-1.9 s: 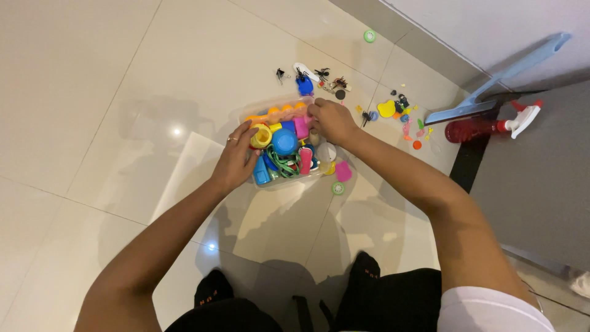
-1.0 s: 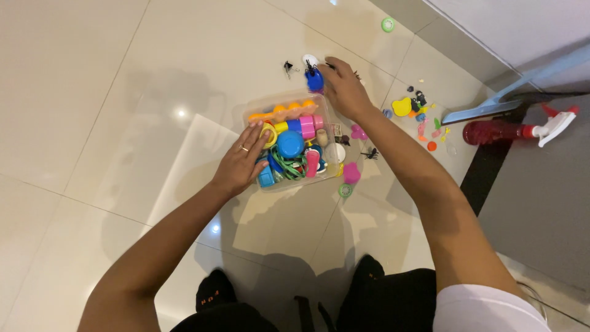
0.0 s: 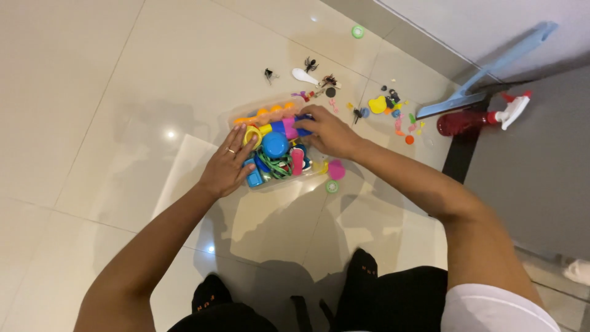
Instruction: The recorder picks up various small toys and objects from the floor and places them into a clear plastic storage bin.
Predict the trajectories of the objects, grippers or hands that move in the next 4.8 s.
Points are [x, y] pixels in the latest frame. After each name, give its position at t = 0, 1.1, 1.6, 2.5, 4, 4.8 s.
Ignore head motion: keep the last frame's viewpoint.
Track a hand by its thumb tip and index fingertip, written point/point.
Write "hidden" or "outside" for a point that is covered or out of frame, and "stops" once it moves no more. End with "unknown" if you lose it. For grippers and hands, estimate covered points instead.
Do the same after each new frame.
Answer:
dark blue round toy: [303, 124] [294, 141] stops
flat yellow toy: [377, 104] [363, 108] [348, 114] [277, 161] [265, 175] [265, 175]
white toy spoon: [302, 76] [302, 76] [302, 76] [302, 76] hidden [259, 156]
left hand: [254, 166]/[255, 136] [241, 166]/[224, 144] [204, 158]/[192, 138] [259, 186]/[229, 153] [259, 190]/[225, 156] [259, 191]/[221, 157]
right hand: [307, 139]/[295, 124] [350, 118]/[368, 92] [352, 126]/[349, 107] [288, 170]/[273, 152] [307, 106]/[305, 94] [260, 150]/[256, 133]

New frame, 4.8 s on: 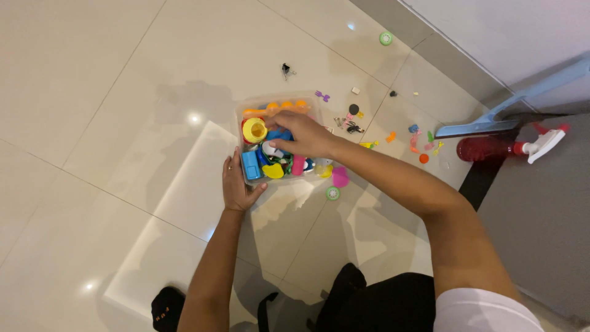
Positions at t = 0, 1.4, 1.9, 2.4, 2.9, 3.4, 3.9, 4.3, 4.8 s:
white round toy with black center: hidden [313, 103] [303, 110] [300, 113] [297, 117] stops
small picture card: [329, 130] [329, 130] [329, 130] [329, 130] [329, 130] [333, 119] [336, 109] [284, 141] [280, 143]
right hand: [273, 143]/[270, 126] [315, 111]/[311, 96] [311, 118]/[303, 106] [308, 120]/[298, 109] [329, 126]/[326, 106] [328, 150]/[324, 134] [336, 115]/[336, 107] [305, 132]/[297, 116] [354, 160]/[342, 122]

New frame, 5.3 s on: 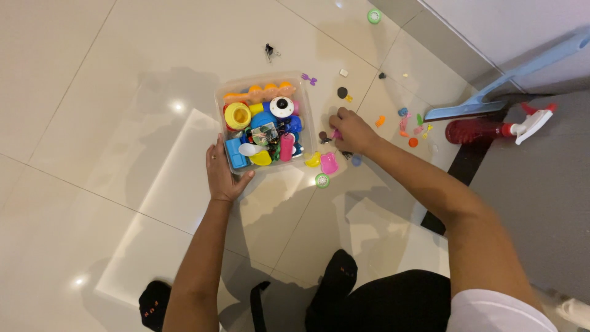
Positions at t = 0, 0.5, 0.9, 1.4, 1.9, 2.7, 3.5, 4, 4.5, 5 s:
yellow duck-shaped mold: [313, 160] [313, 160] [313, 160] [313, 160] [313, 160] [330, 119] [248, 119] stops
pink butterfly-shaped mold: [337, 135] [337, 135] [337, 135] [327, 139] [327, 143] [326, 149] [327, 155] [328, 152] [328, 147] [326, 146]
left hand: [255, 171]/[218, 135] [257, 171]/[220, 135] [257, 172]/[220, 136] [256, 170]/[218, 134] [257, 169]/[220, 133] [257, 168]/[221, 133] [258, 167]/[220, 131] [256, 165]/[219, 130] [257, 164]/[220, 128] [220, 150]/[203, 116]
right hand: [338, 141]/[333, 127] [340, 124]/[340, 120] [303, 122]/[299, 97] [320, 154]/[316, 122] [318, 147]/[310, 138] [339, 114]/[333, 108] [337, 170]/[314, 144] [333, 167]/[320, 146] [334, 149]/[320, 141] [327, 142]/[321, 139]

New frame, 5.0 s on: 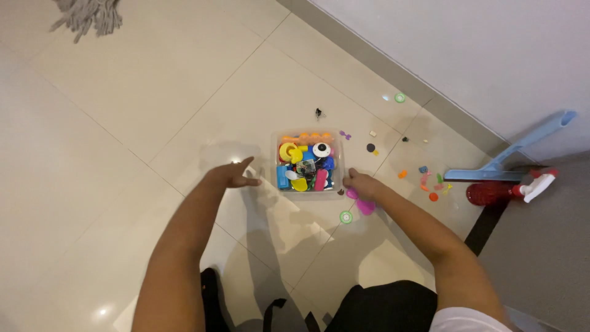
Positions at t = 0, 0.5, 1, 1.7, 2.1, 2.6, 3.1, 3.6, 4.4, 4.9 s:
clear plastic storage bin: [307, 163] [306, 156] [299, 165] stops
pink butterfly-shaped mold: [352, 193] [343, 188] [345, 193] [304, 161] stops
pink rounded mold: [366, 207] [366, 207] [366, 207] [359, 206] [357, 197] [357, 182] [301, 172] stops
yellow toy fork: [373, 190] [373, 190] [373, 190] [373, 190] [373, 190] [373, 190] [373, 190] [373, 190] [355, 199] [350, 202]
black toy ant: hidden hidden hidden [359, 191] [344, 187] [325, 180] [303, 173] [303, 173] [303, 173] hidden
left hand: [260, 185]/[251, 156] [278, 177]/[284, 143] [274, 174]/[276, 148] [271, 169]/[270, 148] [270, 166]/[269, 147] [272, 170]/[271, 151] [272, 172]/[271, 153] [268, 169]/[269, 153] stops
right hand: [353, 190]/[348, 187] [348, 193]/[340, 181] [345, 200]/[347, 193] [355, 209]/[348, 170] [352, 206]/[348, 186] [354, 189]/[355, 187] [348, 179]/[343, 164] [369, 217]/[361, 194] [365, 203]/[364, 199] [370, 199]/[368, 195]

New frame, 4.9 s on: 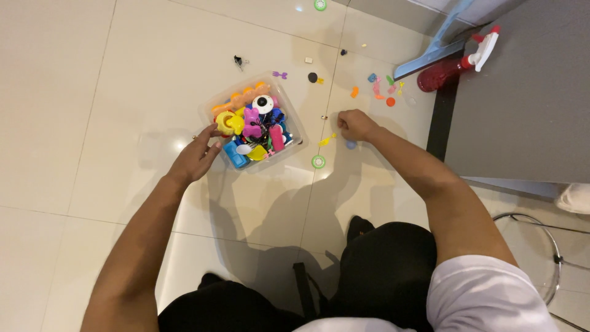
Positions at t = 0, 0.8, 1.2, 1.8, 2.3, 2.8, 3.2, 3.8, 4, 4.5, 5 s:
clear plastic storage bin: [252, 124] [255, 125] [258, 125] [263, 127] [264, 130] [265, 134] [254, 140] [254, 137] [255, 135] [261, 132] [259, 127]
yellow toy fork: [326, 140] [330, 141] [331, 140] [334, 134] [282, 152] stops
small blue toy piece: [372, 77] [372, 77] [372, 77] [372, 77] [372, 77] [372, 77] [372, 77] [382, 88] [379, 93] [349, 105] hidden
orange-red round cap: [390, 101] [390, 101] [390, 101] [390, 101] [390, 101] hidden hidden hidden [380, 124] [377, 119] [375, 114]
left hand: [220, 144]/[215, 124] [221, 143]/[218, 123] [222, 144]/[219, 125] [229, 140]/[226, 122] [229, 147]/[228, 128] [222, 144]/[222, 130] [203, 143]/[207, 134] [208, 141]/[210, 133] [209, 141]/[210, 132] [219, 139]/[220, 127] [221, 140]/[220, 126]
right hand: [345, 130]/[342, 127] [345, 138]/[341, 132] [342, 144]/[343, 139] [343, 138]/[341, 135] [297, 131]/[288, 105] [403, 111]/[404, 100] [388, 102]/[412, 89] [370, 98]/[381, 81] [373, 98]/[375, 90] [351, 110]/[347, 102] [317, 114]/[310, 103]

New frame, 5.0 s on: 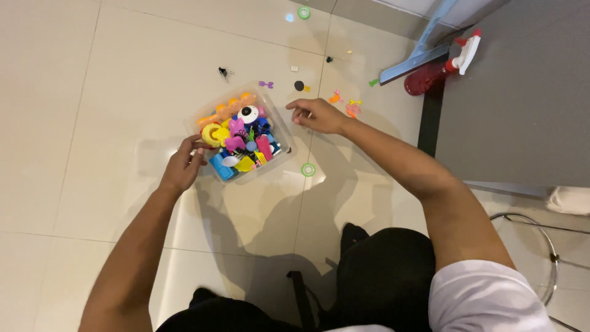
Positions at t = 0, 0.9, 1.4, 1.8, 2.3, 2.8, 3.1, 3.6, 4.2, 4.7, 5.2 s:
green and white wheel: [308, 170] [281, 137] [276, 132] stops
black disc: [299, 86] [299, 86] [299, 86] [299, 86] [299, 86] [300, 96] [304, 105] [275, 129] hidden hidden hidden
small brown toy: [289, 150] hidden hidden [296, 144] [286, 118] hidden hidden hidden hidden hidden hidden
right hand: [296, 120]/[288, 110] [288, 146]/[288, 138] [296, 157]/[294, 145] [296, 152]/[298, 145] [285, 122]/[285, 115] [306, 104]/[299, 94] [305, 111]/[303, 103] [278, 136]/[275, 127] [311, 128]/[310, 127] [306, 104]/[304, 97] [347, 124]/[346, 95]

